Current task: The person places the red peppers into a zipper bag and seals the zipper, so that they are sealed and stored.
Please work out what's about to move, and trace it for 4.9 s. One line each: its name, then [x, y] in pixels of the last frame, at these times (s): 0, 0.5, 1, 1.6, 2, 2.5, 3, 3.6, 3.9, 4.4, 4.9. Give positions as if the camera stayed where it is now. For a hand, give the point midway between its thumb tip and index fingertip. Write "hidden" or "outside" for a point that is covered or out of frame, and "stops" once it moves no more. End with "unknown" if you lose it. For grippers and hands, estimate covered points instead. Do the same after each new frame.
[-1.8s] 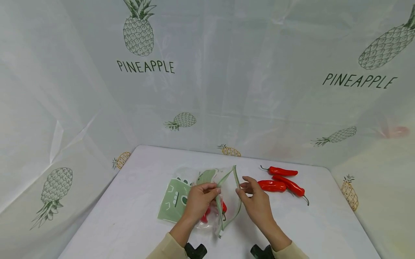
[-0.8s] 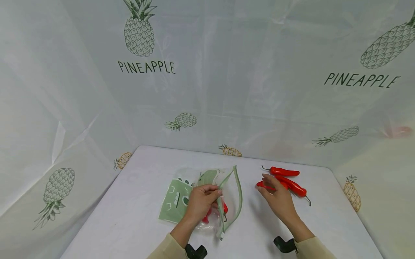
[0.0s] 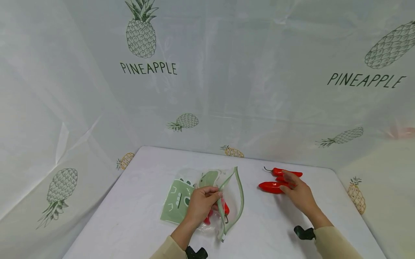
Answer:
plump red pepper: [274, 187] [274, 188] [269, 188] [267, 187] [267, 185] [268, 185] [266, 185] [264, 186] [262, 186] [259, 188] [254, 188]
right hand: [286, 182] [287, 185] [278, 191] [270, 187] [271, 186] [271, 184] [270, 185] [268, 186] [267, 187] [263, 188] [257, 188]

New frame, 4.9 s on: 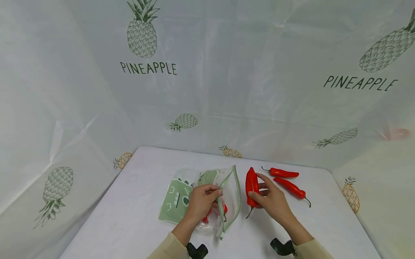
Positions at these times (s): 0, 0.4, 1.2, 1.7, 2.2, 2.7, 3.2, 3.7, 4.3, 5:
plump red pepper: [252, 187] [244, 189] [233, 195] [231, 198] [231, 194] [224, 201] stops
right hand: [255, 187] [247, 187] [234, 195] [231, 196] [232, 191] [235, 192] [241, 188] [250, 183] [264, 180] [286, 178]

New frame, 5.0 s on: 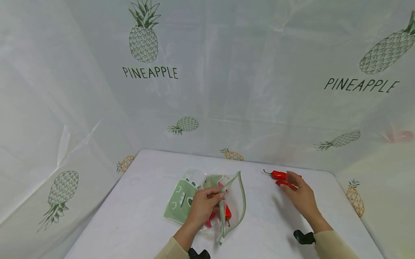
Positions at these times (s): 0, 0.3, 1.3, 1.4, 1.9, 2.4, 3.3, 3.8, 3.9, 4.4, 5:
long red pepper: [289, 186] [289, 186] [285, 189] [284, 189] [274, 187] [270, 188] [261, 187] [254, 187] [253, 187] [248, 191] [241, 193]
right hand: [287, 181] [295, 182] [290, 191] [288, 191] [277, 186] [275, 184] [267, 183] [261, 183] [260, 184] [253, 187] [246, 188]

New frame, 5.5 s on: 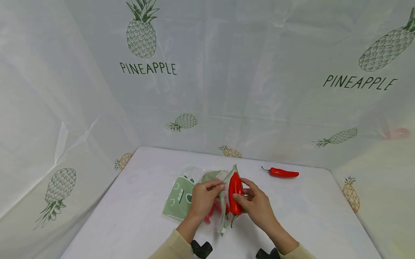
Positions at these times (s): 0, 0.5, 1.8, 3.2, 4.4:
right hand: [238, 190] [236, 188] [230, 187] [239, 184] [254, 178]

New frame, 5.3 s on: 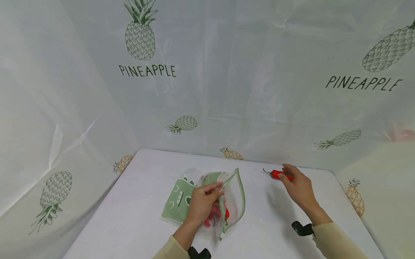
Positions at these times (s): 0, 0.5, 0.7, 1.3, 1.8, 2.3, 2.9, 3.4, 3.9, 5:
tapered red pepper: [284, 176] [284, 176] [284, 176] [284, 176] [283, 175] [281, 175] [274, 178] [268, 180] [265, 183] [252, 197]
right hand: [286, 171] [291, 168] [290, 168] [285, 170] [283, 176] [283, 176] [278, 172] [272, 173] [269, 177] [256, 186]

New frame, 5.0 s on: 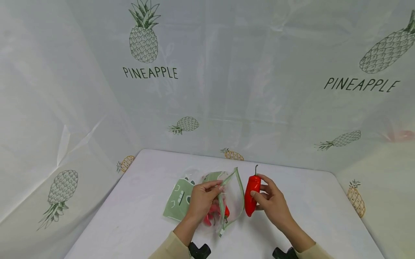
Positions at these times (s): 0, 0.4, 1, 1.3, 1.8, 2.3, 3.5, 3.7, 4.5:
tapered red pepper: [252, 195] [245, 201] [234, 205] [233, 203] [232, 209] [230, 202] [224, 201] stops
left hand: [225, 187] [225, 186] [227, 188] [228, 189] [226, 189] [226, 188] [225, 190] [226, 193] [230, 199]
right hand: [256, 186] [248, 190] [235, 194] [233, 190] [229, 197] [231, 190] [245, 178] [243, 176] [240, 182]

